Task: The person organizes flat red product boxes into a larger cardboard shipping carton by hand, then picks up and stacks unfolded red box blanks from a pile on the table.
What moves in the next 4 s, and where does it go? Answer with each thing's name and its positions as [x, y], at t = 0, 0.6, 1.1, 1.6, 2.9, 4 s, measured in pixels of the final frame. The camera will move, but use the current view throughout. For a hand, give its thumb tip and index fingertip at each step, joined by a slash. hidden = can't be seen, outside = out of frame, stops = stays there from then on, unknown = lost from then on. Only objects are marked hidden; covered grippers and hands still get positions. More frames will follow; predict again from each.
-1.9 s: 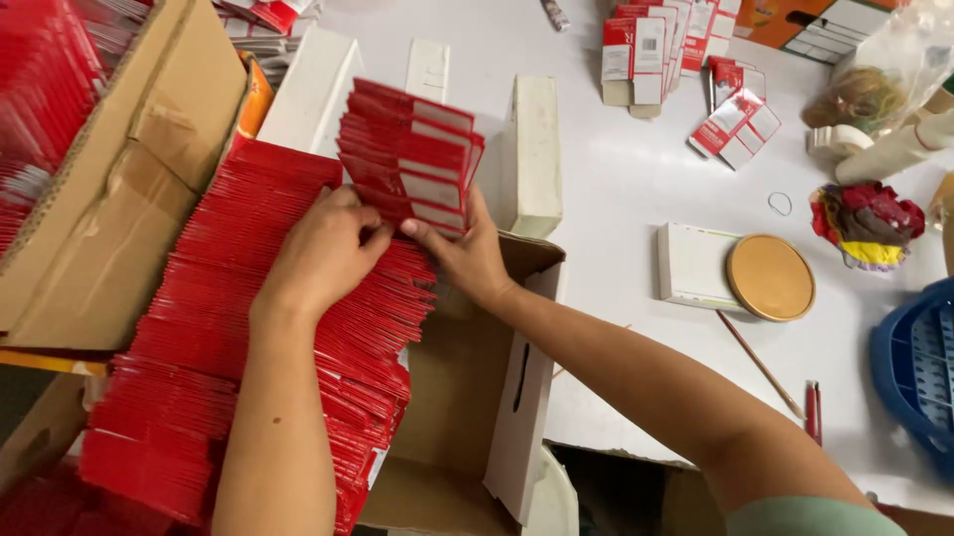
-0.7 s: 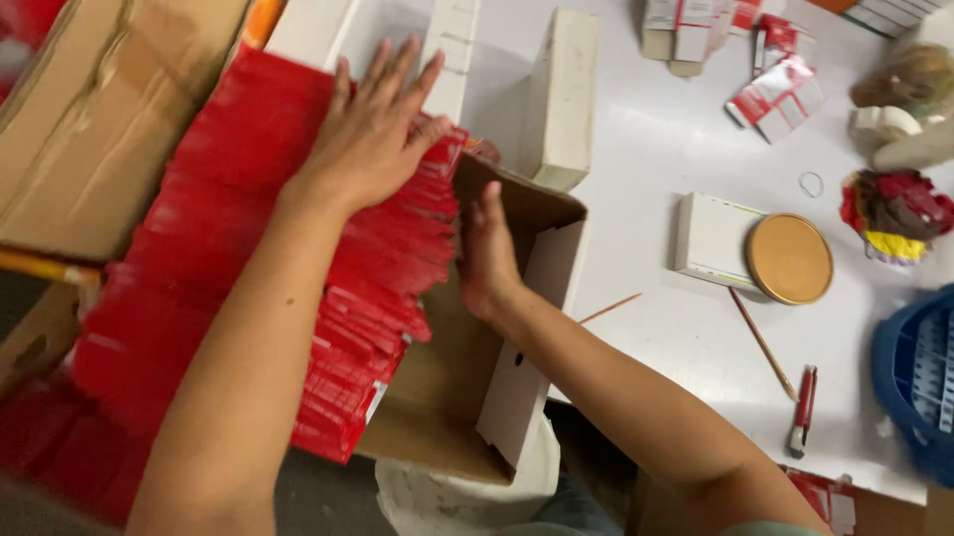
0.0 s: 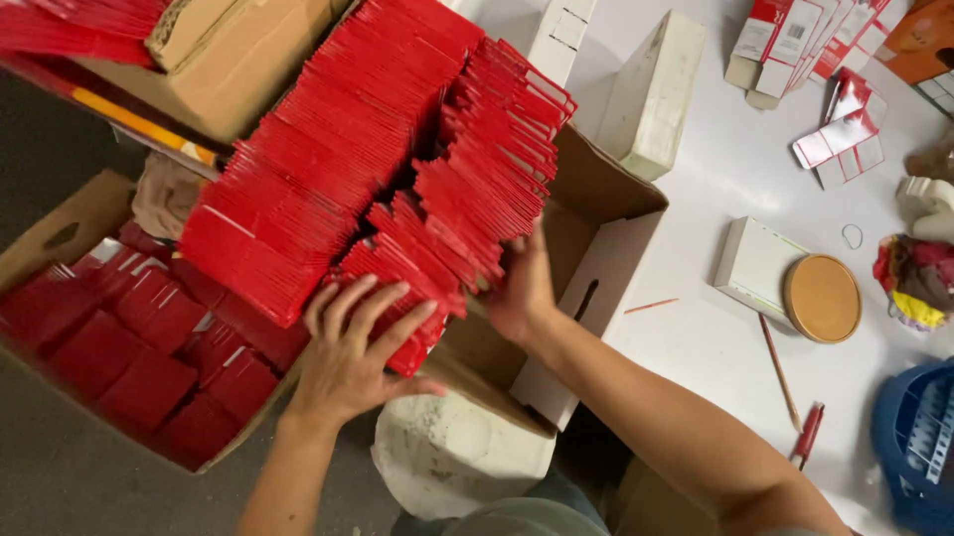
left hand: [444, 399]/[428, 306] [442, 385]/[465, 303] [468, 367]/[497, 306] [512, 331]/[521, 236] [515, 264]/[501, 168] [538, 181]/[532, 88]
right hand: [543, 211]/[487, 213] [529, 236]/[470, 239] [550, 208]/[496, 216] [558, 217]/[499, 211] [567, 178]/[509, 169] [537, 172]/[523, 175]

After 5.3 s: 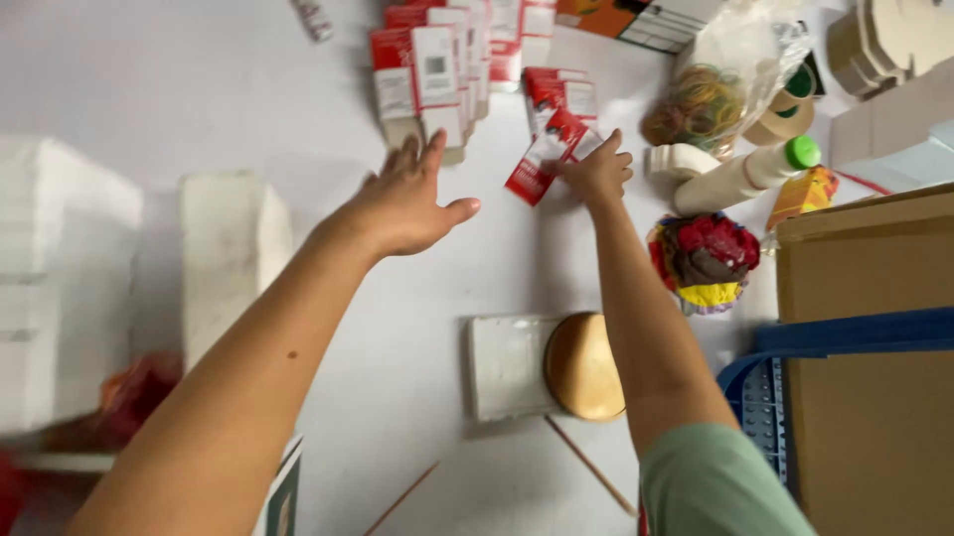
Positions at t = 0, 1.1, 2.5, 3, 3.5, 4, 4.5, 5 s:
small bunch of red and white box blanks: [555, 146] [546, 108] [447, 99] [458, 117] [437, 233] [456, 249] stops
stack of red box blanks with barcodes: [425, 71] [425, 71] [448, 47] [457, 61] [431, 165] stops
thick stack of red box blanks: [522, 33] [522, 33] [511, 46] [536, 49] [555, 153] [604, 142] [513, 445] outside
left hand: [471, 206]/[434, 125] [512, 73]/[510, 58] [444, 63]/[398, 39] [458, 80]/[447, 67] [438, 200]/[412, 175] [535, 226]/[413, 132] outside/[392, 454] outside
right hand: [547, 166]/[628, 133] [578, 78]/[585, 65] [512, 16]/[519, 18] [525, 45]/[525, 40] [561, 170]/[556, 158] [592, 185]/[604, 154] [520, 467]/[523, 409] outside

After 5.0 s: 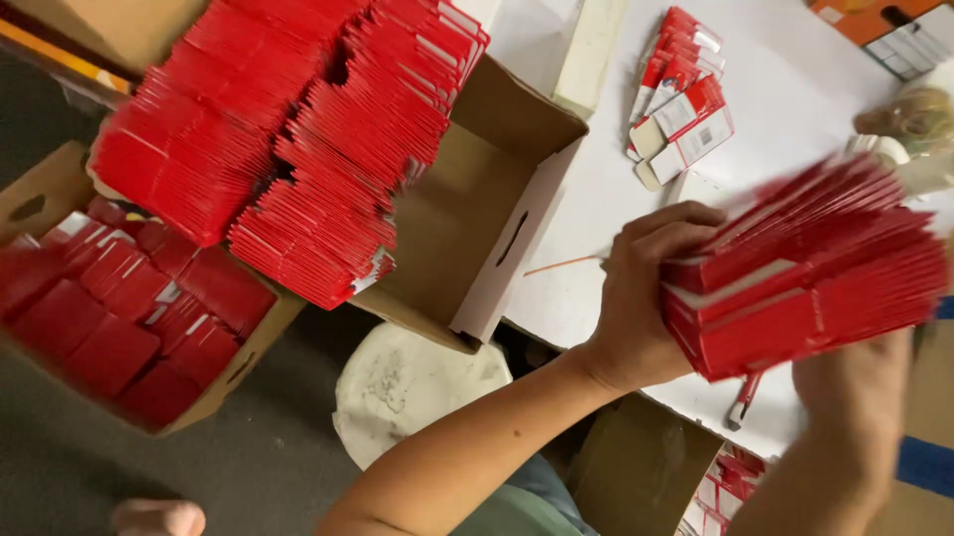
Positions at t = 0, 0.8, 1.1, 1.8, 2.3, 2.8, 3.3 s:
small bunch of red and white box blanks: [683, 131] [683, 131] [683, 131] [672, 106] [664, 126] [764, 102] [504, 141]
stack of red box blanks with barcodes: [678, 74] [678, 74] [678, 74] [668, 81] [660, 109] [782, 102] [511, 129]
thick stack of red box blanks: [797, 268] [511, 117] [504, 128] [489, 134] [474, 150] [518, 93] [523, 99]
left hand: [755, 320]/[707, 241] [571, 216]/[529, 161] [544, 197]/[523, 184] [551, 187]/[532, 172] [527, 201]/[512, 182] [503, 81]/[519, 146] [527, 49]/[496, 98]
right hand: [813, 284]/[820, 237] [520, 155]/[503, 40] [598, 115]/[631, 6] [680, 103]/[696, 10] [686, 106]/[685, 68] [842, 134]/[808, 64] [521, 175]/[527, 84]

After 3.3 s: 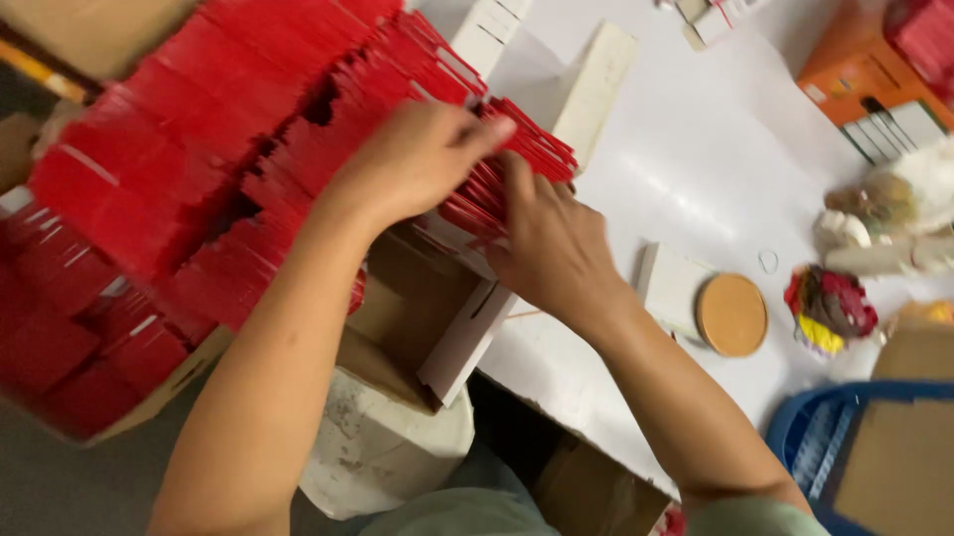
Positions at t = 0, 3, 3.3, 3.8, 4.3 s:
small bunch of red and white box blanks: [480, 208] [468, 229] stops
stack of red box blanks with barcodes: [489, 194] [472, 221] stops
bundle of flat red boxes: hidden [714, 183] [409, 342] [392, 309] [390, 302]
left hand: [511, 131]/[477, 162] [444, 244]/[511, 158] [439, 268]/[523, 181] [439, 265]/[518, 187] [394, 236]/[454, 190]
right hand: [494, 245]/[509, 158] [754, 280]/[777, 206] [456, 372]/[450, 288] [419, 347]/[416, 251] [409, 347]/[361, 280]

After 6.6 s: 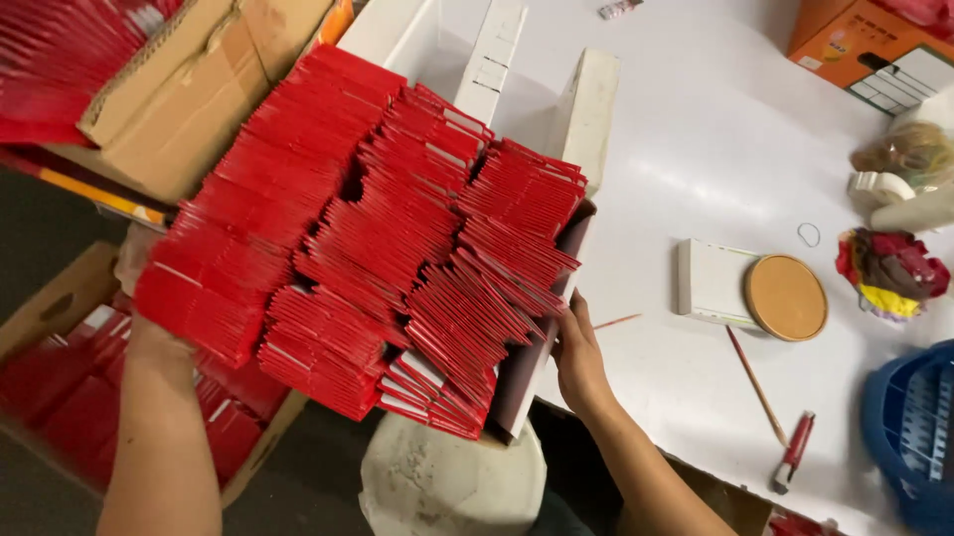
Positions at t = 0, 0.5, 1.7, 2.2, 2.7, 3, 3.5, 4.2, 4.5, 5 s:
open cardboard shipping carton: [373, 253] [368, 267] [819, 143] [740, 139] [773, 200] stops
bundle of flat red boxes: [432, 137] [421, 148] hidden [767, 74] hidden hidden hidden hidden hidden hidden
small bunch of red and white box blanks: [514, 253] [504, 261] hidden [845, 128] hidden hidden hidden hidden hidden hidden
stack of red box blanks with barcodes: [516, 246] [505, 256] hidden [845, 124] hidden hidden hidden hidden hidden hidden
thick stack of red box blanks: [525, 191] [515, 201] hidden [848, 90] hidden hidden hidden hidden hidden hidden
bundle of flat red boxes: [477, 305] [483, 318] outside [842, 152] hidden hidden hidden hidden hidden hidden
red-stained cloth pad with yellow rim: hidden hidden [460, 199] [460, 199] [460, 199] [456, 223] [457, 267] stops
thin wooden stick: [613, 322] [613, 322] [613, 322] [613, 322] [613, 322] [613, 322] [613, 322] [613, 322] [613, 322] [579, 322]
left hand: [108, 248]/[143, 222] [232, 202]/[261, 192] [648, 56]/[671, 69] [633, 68]/[644, 92] [670, 208]/[673, 194] [451, 341]/[454, 325] [333, 362]/[342, 353] [400, 261]/[395, 252] [423, 271]/[413, 262] [431, 333]/[433, 317]

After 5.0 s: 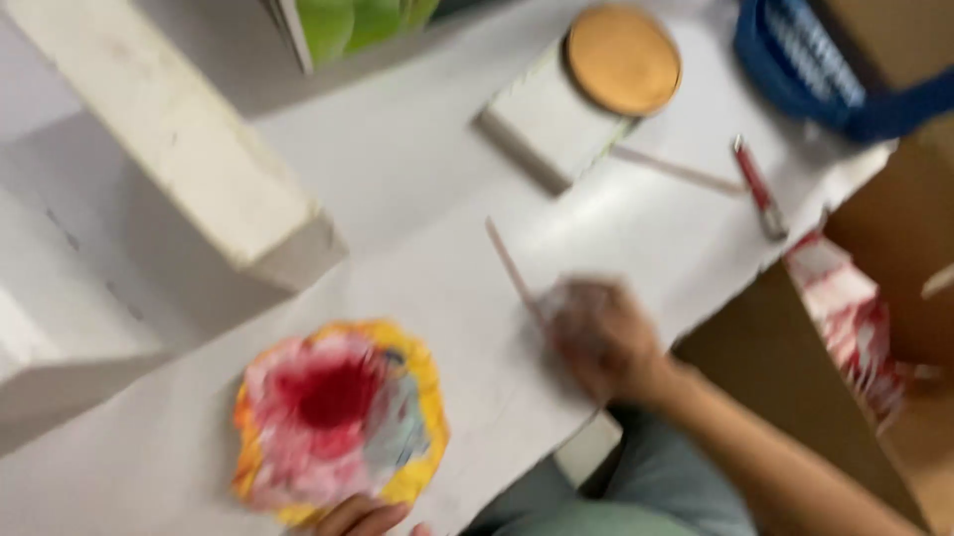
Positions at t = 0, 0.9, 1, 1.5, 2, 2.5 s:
thin wooden stick: [537, 316] [571, 353] stops
small flat white box: [555, 119] [587, 73] [578, 66] [595, 30] [582, 25] [582, 25]
round gold tin lid: [623, 60] [652, 55] [657, 38] [674, 9] outside outside
worn off-white block: [186, 141] [186, 141] [186, 141] [186, 141] [186, 141] [300, 71]
white block with black marks: [52, 298] [52, 298] [52, 298] [52, 298] [52, 298] [85, 200]
left hand: [423, 527]/[404, 523] [474, 528]/[464, 524] [452, 521]/[443, 519] [490, 445]/[491, 448] [115, 343]/outside [134, 271]/outside
right hand: [558, 335]/[557, 317] [549, 104]/[528, 77] [556, 106]/[536, 75] [571, 88]/[555, 42] [296, 317]/[218, 239] [296, 209]/[214, 109]

